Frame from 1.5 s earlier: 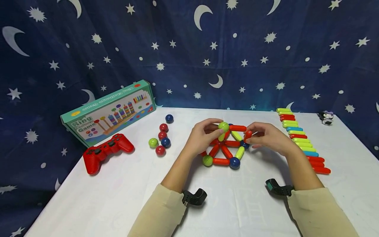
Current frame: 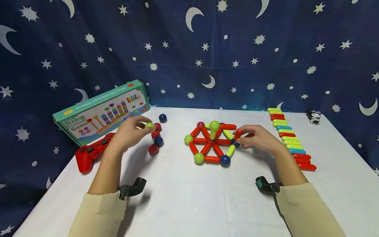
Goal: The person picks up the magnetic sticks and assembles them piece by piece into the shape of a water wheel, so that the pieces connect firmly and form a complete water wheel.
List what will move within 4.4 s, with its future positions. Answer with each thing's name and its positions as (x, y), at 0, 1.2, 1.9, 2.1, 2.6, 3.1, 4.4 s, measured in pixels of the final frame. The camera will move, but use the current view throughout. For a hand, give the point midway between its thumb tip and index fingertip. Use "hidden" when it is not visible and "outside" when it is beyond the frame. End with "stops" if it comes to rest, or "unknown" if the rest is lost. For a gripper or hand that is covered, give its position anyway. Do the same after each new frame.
green magnetic ball: (150, 127) (244, 125) (241, 127) (241, 127) (241, 125) (233, 115) (228, 110)
red magnetic stick: (237, 136) (238, 136) (238, 136) (238, 136) (238, 134) (230, 123) (226, 119)
left hand: (155, 128) (247, 125) (232, 120) (220, 121) (195, 128) (190, 129) (212, 122)
right hand: (237, 138) (238, 139) (237, 140) (237, 141) (237, 139) (235, 140) (279, 142)

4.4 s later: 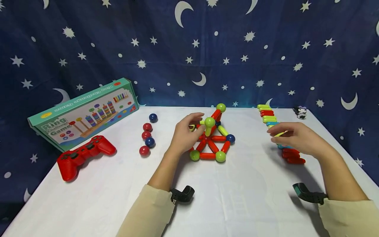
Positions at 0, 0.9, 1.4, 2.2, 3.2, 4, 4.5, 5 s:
red magnetic stick: (296, 161) (282, 163) (236, 129) (223, 122) stops
red magnetic stick: (291, 155) (291, 155) (291, 155) (291, 155) (289, 158) (259, 142) (234, 131) (232, 131)
left hand: (205, 121) (212, 122) stops
right hand: (271, 139) (284, 166) (237, 132) (225, 125) (293, 156) (258, 145) (235, 134) (232, 134)

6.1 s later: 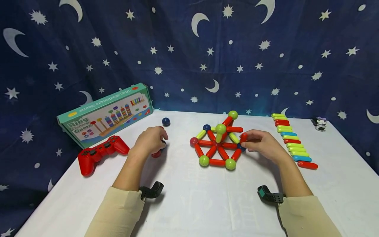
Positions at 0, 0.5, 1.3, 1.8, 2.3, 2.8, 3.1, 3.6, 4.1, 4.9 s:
green magnetic ball: (233, 115) (233, 115) (233, 115) (233, 115) (233, 115) (233, 115) (233, 115) (220, 111) (213, 111) (211, 111)
red magnetic stick: (230, 123) (230, 123) (230, 123) (230, 123) (230, 123) (231, 124) (230, 124) (221, 122) (211, 120) (210, 119)
red magnetic stick: (235, 130) (235, 130) (235, 130) (235, 130) (235, 130) (234, 130) (234, 130) (231, 124) (230, 120) (229, 119)
red magnetic stick: (243, 138) (243, 138) hidden hidden (244, 139) (244, 140) (244, 140) (239, 129) (234, 123) (233, 122)
dark blue magnetic ball: (163, 145) (172, 136) (254, 125) (249, 131) (248, 130) (248, 132) (248, 131) (241, 121) (236, 115) (234, 113)
left hand: (166, 142) (177, 136) (259, 126) (254, 130) (220, 116) (202, 129) (201, 134) (199, 129) (200, 134) (201, 128)
right hand: (243, 142) (243, 142) (244, 141) (244, 142) (244, 143) (244, 144) (244, 145) (242, 145) (243, 146) (256, 143)

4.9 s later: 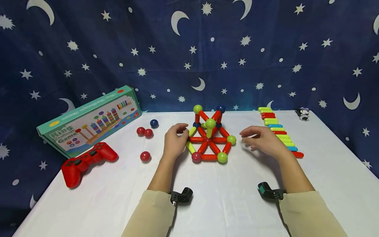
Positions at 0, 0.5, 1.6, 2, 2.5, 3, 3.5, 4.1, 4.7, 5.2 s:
red magnetic stick: (297, 155) (297, 155) (231, 126) (222, 123) stops
light blue magnetic stick: (292, 149) (292, 149) (292, 149) (292, 149) (292, 149) (283, 150) (284, 152) (252, 137) (230, 131) (231, 131)
left hand: (189, 128) (210, 120) (213, 123) (213, 123) (213, 123) (213, 123) (213, 123) (213, 123) (214, 123) (210, 122)
right hand: (243, 138) (287, 145) (231, 129) (222, 125) (252, 128) (287, 147) (290, 156) (254, 139) (233, 133) (233, 133)

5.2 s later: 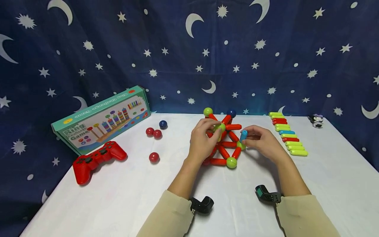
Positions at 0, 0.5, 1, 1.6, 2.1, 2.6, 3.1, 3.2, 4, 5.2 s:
green magnetic ball: (208, 112) (208, 112) (208, 112) (208, 112) (208, 112) (208, 112) (208, 112) (208, 112) (208, 112) (198, 117)
red magnetic stick: hidden (207, 121) (207, 121) (207, 121) (207, 121) (207, 121) (207, 121) (207, 121) (207, 121) (198, 126)
red magnetic stick: (227, 120) (227, 120) (227, 120) (227, 120) hidden hidden hidden hidden hidden (219, 116)
dark blue magnetic ball: (232, 113) (232, 113) (232, 113) (232, 113) hidden hidden hidden hidden hidden (218, 109)
light blue magnetic stick: (243, 136) (243, 135) (244, 136) (244, 135) (244, 134) (244, 135) (244, 136) (244, 136) (244, 135) (237, 125)
dark blue magnetic ball: (163, 124) (164, 124) (166, 124) (176, 104) (240, 105) (249, 121) (249, 124) (249, 124) (249, 127) (239, 115)
left hand: (221, 126) (177, 115) (166, 121) (183, 102) (244, 105) (254, 122) (254, 128) (254, 128) (250, 120) (198, 128)

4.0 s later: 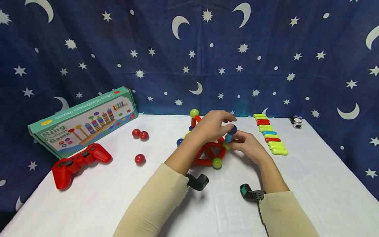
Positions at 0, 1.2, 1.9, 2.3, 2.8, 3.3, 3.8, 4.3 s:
green magnetic ball: (194, 113) (185, 119) (182, 125) stops
red magnetic stick: (194, 122) (185, 128) (182, 134) stops
dark blue magnetic ball: hidden (204, 111) (195, 112) stops
light blue magnetic stick: (229, 137) (223, 127) (216, 122) stops
dark blue magnetic ball: (232, 130) (225, 118) (217, 112) stops
lime green magnetic stick: (280, 152) (280, 152) (280, 152) (279, 152) (278, 151) (270, 153) (229, 129) (220, 126)
left hand: (234, 123) (184, 130) (187, 140) stops
right hand: (228, 141) (228, 141) (233, 140) (258, 140) (282, 152) (272, 156) (227, 132) (218, 129)

